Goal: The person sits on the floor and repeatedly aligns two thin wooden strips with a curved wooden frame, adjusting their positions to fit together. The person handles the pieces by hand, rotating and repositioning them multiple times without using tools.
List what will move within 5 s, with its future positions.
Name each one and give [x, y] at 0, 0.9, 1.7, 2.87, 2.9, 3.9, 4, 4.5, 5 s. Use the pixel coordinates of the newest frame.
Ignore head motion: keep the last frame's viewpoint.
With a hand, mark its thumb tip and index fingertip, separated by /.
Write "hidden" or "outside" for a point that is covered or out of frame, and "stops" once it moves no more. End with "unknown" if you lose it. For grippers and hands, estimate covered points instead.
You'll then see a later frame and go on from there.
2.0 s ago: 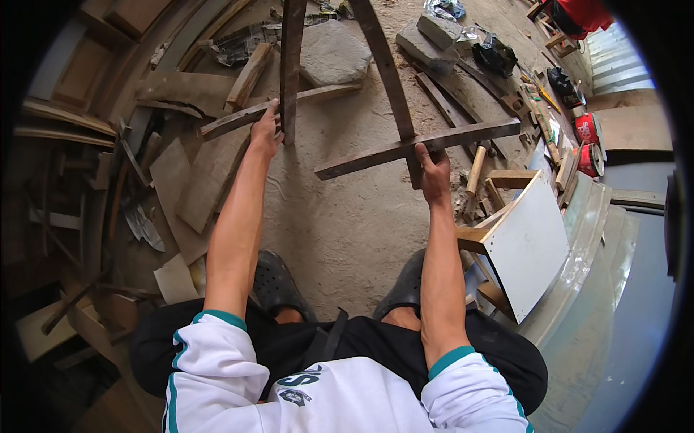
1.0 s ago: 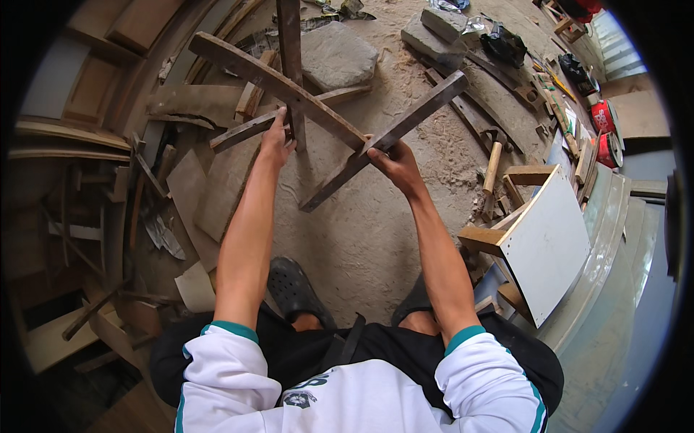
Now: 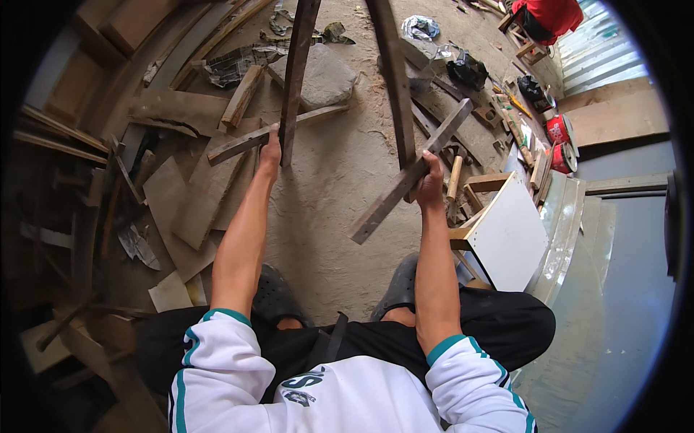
cross-shaped wooden frame: [292, 95] [291, 96] [285, 98] [284, 100] [283, 99] [293, 134] [299, 139] [320, 143] [324, 144]
long brown wooden strip: [396, 81] [362, 135] [355, 153] [356, 153] [356, 153] [381, 140] [395, 141] [405, 148] [345, 148]
shorter dark wooden strip: [415, 171] [381, 177] [377, 187] [387, 175] [383, 180] stops
left hand: [277, 122]/[279, 139] [277, 121]/[283, 135] [292, 123]/[282, 134] [291, 138]/[281, 135] [290, 138]/[280, 135] [293, 176]/[276, 167] [299, 178]/[281, 168] [330, 179]/[311, 177] [334, 156]/[345, 164]
right hand: [426, 152]/[419, 154] [380, 168]/[379, 175] [369, 183]/[370, 191] [377, 179]/[395, 164] [371, 179]/[389, 163] [385, 157]/[373, 157] [402, 158]/[384, 159] [415, 168]/[395, 166] [359, 176]/[344, 167]

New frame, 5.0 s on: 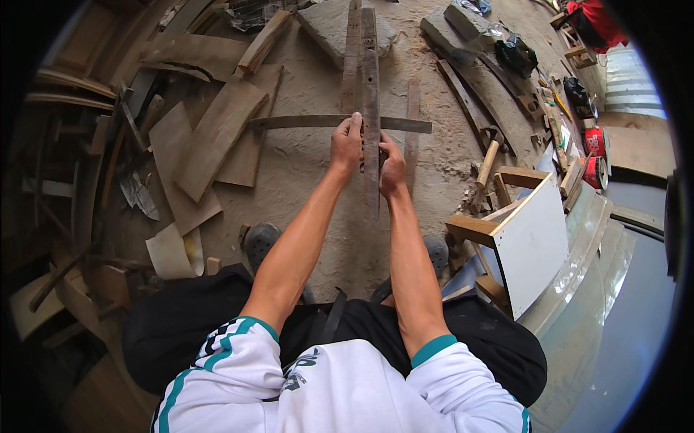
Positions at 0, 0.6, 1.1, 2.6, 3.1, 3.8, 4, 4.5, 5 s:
long brown wooden strip: [371, 108] [320, 116] [332, 109] [327, 98] [333, 109] [335, 108] stops
shorter dark wooden strip: [412, 146] [409, 157] [433, 159] [399, 134] [387, 146] [395, 149] [398, 154] stops
left hand: [357, 115]/[368, 125] [334, 128]/[327, 120] [341, 124]/[330, 115] [343, 116]/[342, 115] stops
right hand: [383, 140]/[368, 128] [403, 157]/[419, 159] [421, 170]/[439, 174] [386, 146]/[386, 135] [404, 140]/[393, 141] [407, 151]/[398, 139] [414, 152]/[397, 136] [425, 149]/[396, 130] [425, 150]/[396, 131]

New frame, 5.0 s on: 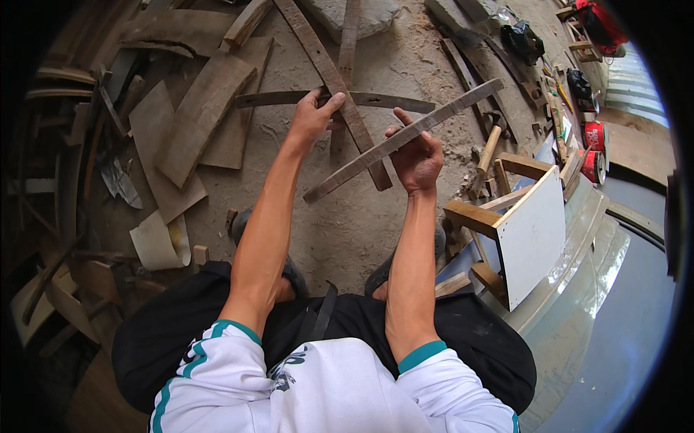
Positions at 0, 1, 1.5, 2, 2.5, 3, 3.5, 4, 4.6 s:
long brown wooden strip: [335, 84] [339, 86] [342, 87] [342, 78] [346, 75] [353, 75] [353, 77] [353, 74] [361, 72]
shorter dark wooden strip: [404, 135] [418, 153] [420, 150] [408, 130] [407, 128] [398, 128] [399, 130] [415, 113] [362, 101]
left hand: [343, 94]/[342, 93] [347, 96]/[346, 96] [351, 98]/[347, 96] [357, 94]/[350, 89] [361, 94]/[353, 86] [364, 96]/[356, 84] [361, 93]/[354, 82] [358, 90]/[348, 77] [313, 72]/[361, 83]
right hand: [429, 133]/[398, 111] [465, 145]/[425, 141] [467, 144]/[429, 142] [427, 123]/[413, 111] [407, 133]/[409, 120] [401, 131]/[402, 121] [413, 126]/[413, 117] [432, 111]/[423, 99] [367, 123]/[373, 89]

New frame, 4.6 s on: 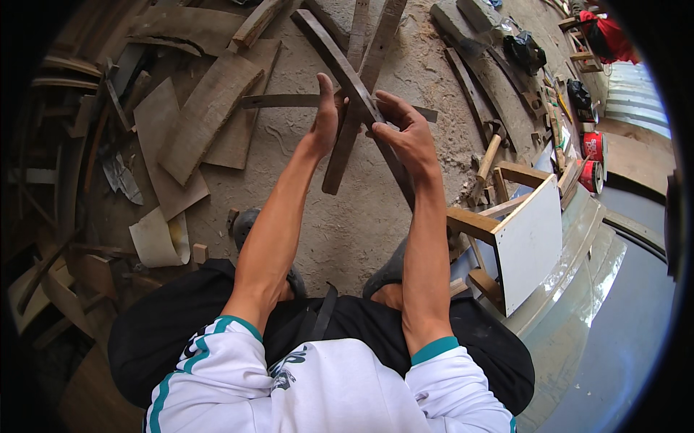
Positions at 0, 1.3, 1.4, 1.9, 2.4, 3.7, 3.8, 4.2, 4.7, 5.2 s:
cross-shaped wooden frame: [354, 65] [354, 65] [354, 65] [354, 65] [354, 65] [354, 65] [354, 65] [354, 65] [354, 65] [358, 80]
long brown wooden strip: [367, 78] [341, 83] [335, 83] [332, 76] [346, 77] [366, 46] [358, 49] [347, 68] [389, 70] [446, 84]
shorter dark wooden strip: [367, 106] [410, 110] [411, 111] [394, 120] [386, 105] [370, 84] [361, 88] [336, 103] [364, 103] [427, 107]
left hand: [321, 76]/[366, 89] [350, 86]/[340, 73] [351, 85]/[335, 74] [342, 78]/[328, 68] [349, 81]/[341, 63] [367, 60]/[365, 57] [353, 62]/[354, 59] [336, 86]/[337, 80] [368, 91]/[370, 90] [344, 91]/[336, 107]
right hand: [372, 128]/[378, 95] [408, 112]/[420, 94] [409, 113]/[419, 94] [401, 119]/[399, 100] [396, 111]/[392, 98] [371, 129]/[381, 110] [366, 128]/[374, 109] [335, 139]/[351, 125] [351, 132]/[367, 122] [402, 122]/[415, 123]

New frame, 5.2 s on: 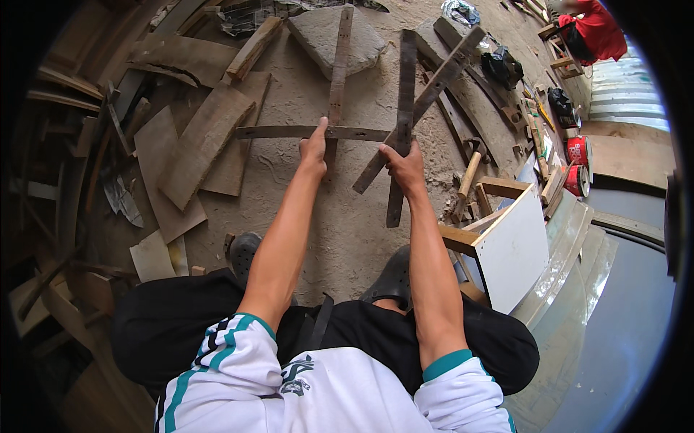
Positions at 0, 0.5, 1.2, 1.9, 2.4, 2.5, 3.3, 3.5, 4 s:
cross-shaped wooden frame: [335, 110] [323, 107] [299, 104] [307, 97] [319, 95] [322, 100] [311, 89] [306, 82] [287, 86]
long brown wooden strip: [421, 106] [451, 112] [414, 95] [463, 112] [454, 108] [457, 111] [445, 111] [438, 107] [429, 104]
shorter dark wooden strip: [403, 130] [453, 130] [416, 110] [467, 127] [458, 122] [461, 126] [448, 126] [439, 124] [430, 123]
left hand: [326, 119]/[320, 134] [315, 120]/[302, 131] [279, 103]/[258, 109] [292, 87]/[310, 101] [287, 88]/[278, 98] [292, 89]/[273, 104] [279, 87]/[312, 92] [272, 90]/[306, 97] [257, 97]/[295, 105]
right hand: [381, 146]/[394, 145] [431, 132]/[437, 138] [391, 121]/[397, 122] [443, 123]/[445, 126] [433, 121]/[437, 123] [437, 121]/[440, 124] [426, 121]/[428, 123] [418, 119]/[420, 121] [406, 123]/[410, 126]

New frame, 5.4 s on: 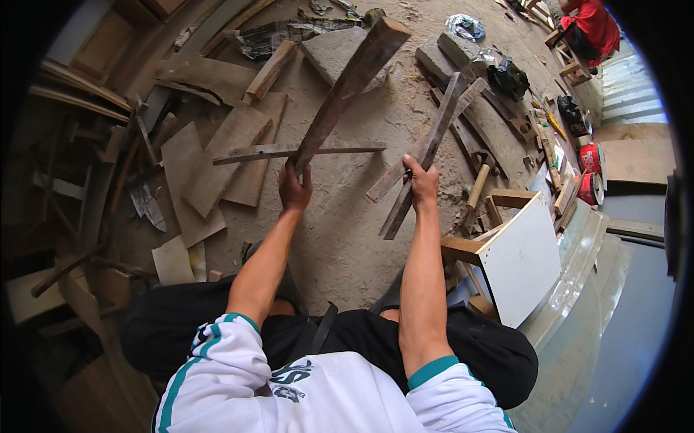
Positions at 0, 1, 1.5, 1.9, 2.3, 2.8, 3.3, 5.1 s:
cross-shaped wooden frame: [318, 130] [300, 101] [290, 106] [293, 106] [288, 107] [285, 104] [290, 98] [298, 101]
long brown wooden strip: [426, 139] [416, 142] [408, 150] [393, 160] [388, 157] [388, 157] [388, 157] [328, 80]
shorter dark wooden strip: [426, 157] [416, 158] [403, 167] [383, 181] [386, 149] [413, 135] [419, 181] [419, 181]
left hand: [309, 166]/[296, 156] [301, 153]/[293, 132] [303, 158]/[292, 141] [302, 157]/[291, 141] [300, 156]/[290, 141] [292, 151]/[281, 135] [295, 151]/[283, 137] [299, 146]/[289, 141]
right hand: [406, 156]/[409, 160] [394, 160]/[399, 163] [382, 173]/[388, 175] [368, 186]/[381, 185] [376, 171]/[386, 167] [406, 150]/[417, 146] [373, 180]/[396, 176] [310, 165]/[326, 150]

